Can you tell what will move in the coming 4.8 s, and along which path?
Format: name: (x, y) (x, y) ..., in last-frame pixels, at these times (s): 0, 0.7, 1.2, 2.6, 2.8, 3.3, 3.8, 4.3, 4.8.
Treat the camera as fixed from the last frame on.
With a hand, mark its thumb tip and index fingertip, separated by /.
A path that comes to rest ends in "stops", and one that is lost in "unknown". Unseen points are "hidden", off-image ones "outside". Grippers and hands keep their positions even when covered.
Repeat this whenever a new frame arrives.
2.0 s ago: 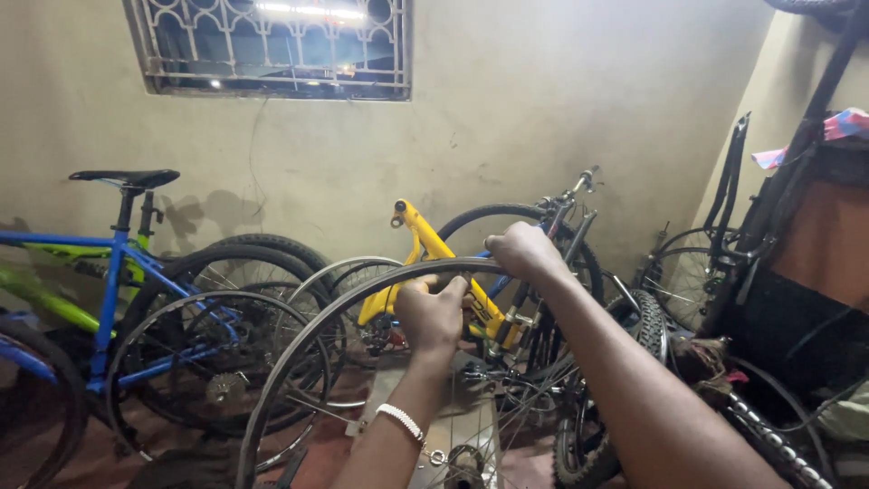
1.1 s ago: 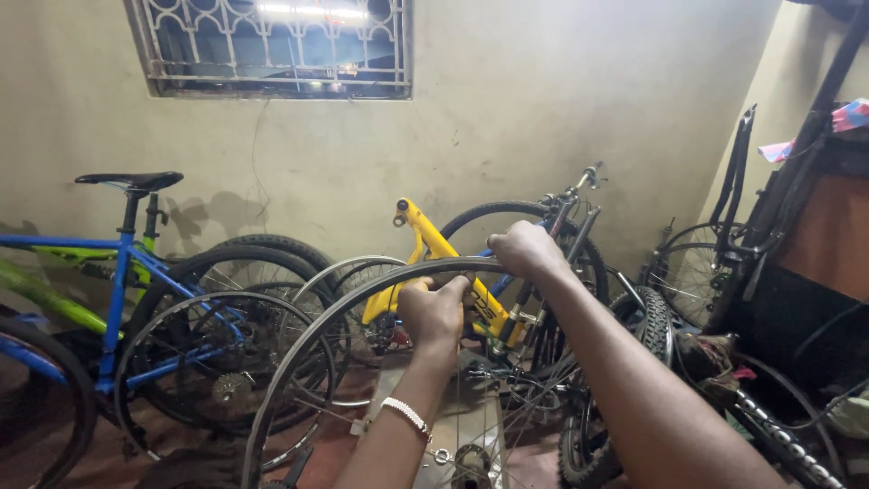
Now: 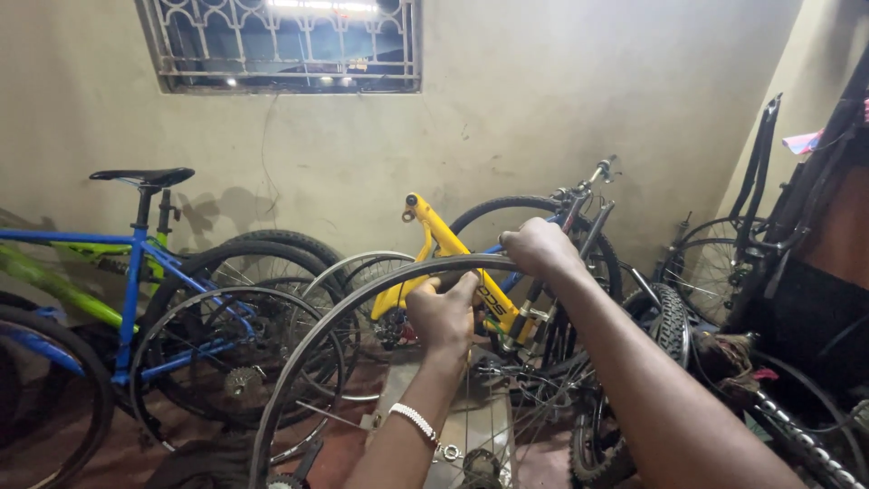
left hand: (472, 278)/(467, 281) (456, 279)/(467, 276) (468, 291)/(472, 252) (464, 278)/(470, 260) (465, 283)/(472, 261) (464, 278)/(472, 258) (462, 281)/(466, 258) (465, 279)/(469, 259) (459, 277)/(460, 261)

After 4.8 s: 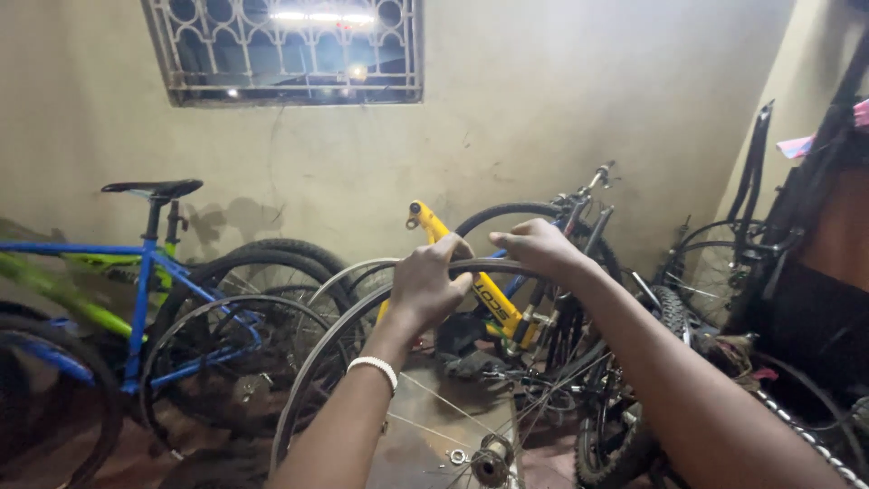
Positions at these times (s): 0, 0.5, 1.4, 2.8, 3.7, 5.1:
spoked bicycle wheel without tire: (482, 407) (486, 406) (491, 408) (515, 410) (486, 413) (481, 413)
left hand: (465, 279)/(467, 263) (468, 276)/(464, 255) (471, 281)/(462, 248) (430, 297)/(436, 274) (495, 285)/(501, 291) (499, 282)/(496, 279)
right hand: (497, 242)/(509, 261) (488, 229)/(496, 253) (482, 259)/(478, 261) (551, 229)/(568, 252) (522, 258)/(531, 269) (524, 259)/(530, 270)

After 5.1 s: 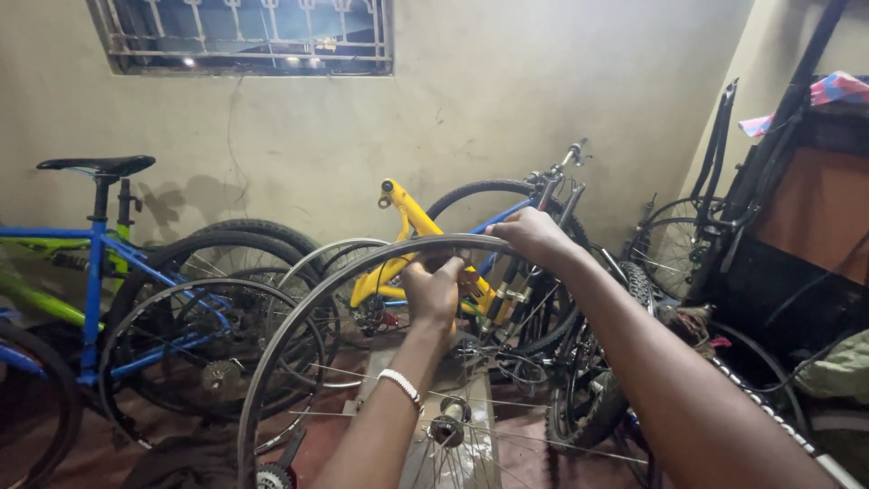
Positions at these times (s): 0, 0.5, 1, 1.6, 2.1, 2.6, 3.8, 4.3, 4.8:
left hand: (463, 259)/(460, 256) (466, 295)/(473, 295) (457, 279)/(472, 283) (462, 249)/(470, 259) (464, 252)/(474, 267) (455, 265)/(461, 268) (453, 262)/(453, 262) (458, 258)/(467, 265) (457, 257)/(461, 264)

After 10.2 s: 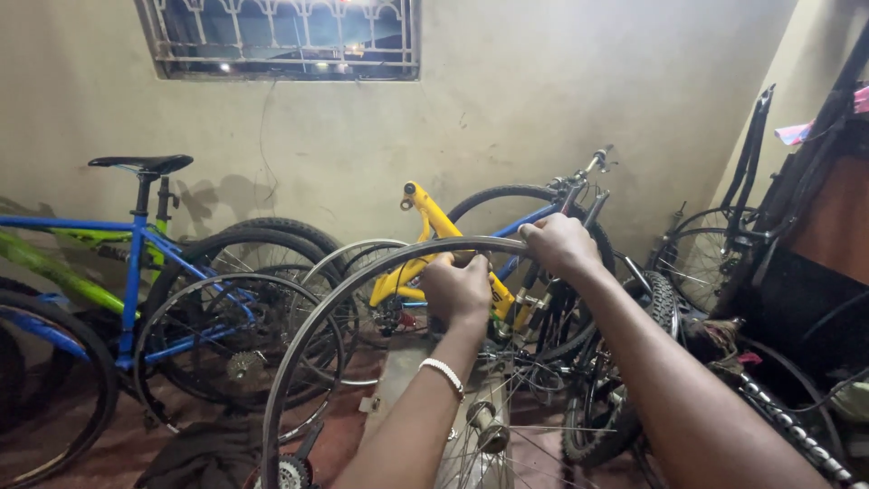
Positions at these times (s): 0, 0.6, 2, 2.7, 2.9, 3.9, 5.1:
left hand: (478, 266)/(478, 265) (475, 265)/(483, 269) (463, 275)/(470, 268) (455, 268)/(455, 259) (460, 261)/(462, 232) (463, 255)/(459, 225) (465, 257)/(452, 249)
right hand: (525, 237)/(524, 244) (524, 236)/(522, 245) (527, 237)/(525, 249) (524, 231)/(524, 248) (523, 232)/(523, 250) (494, 236)/(483, 228) (589, 211)/(581, 215)

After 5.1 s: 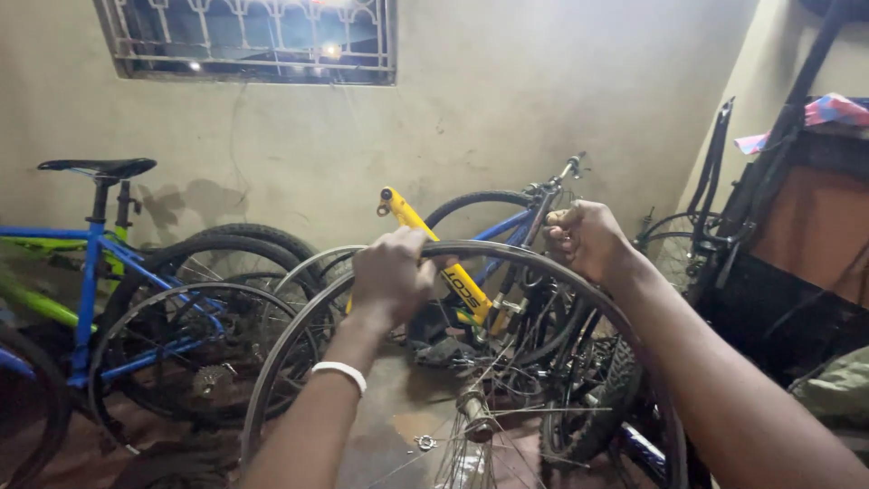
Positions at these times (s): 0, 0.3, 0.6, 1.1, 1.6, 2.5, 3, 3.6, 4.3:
left hand: (440, 263)/(427, 255) (433, 267)/(409, 263) (423, 287)/(400, 251) (478, 426)/(477, 412) (486, 422)/(485, 414) (462, 396)/(469, 379) (456, 393)/(454, 379) (417, 413)/(403, 424) (469, 378)/(470, 377)
right hand: (562, 216)/(554, 219) (554, 198)/(566, 217) (499, 234)/(512, 260) (498, 235)/(505, 256) (498, 236)/(510, 258) (507, 239)/(517, 259) stops

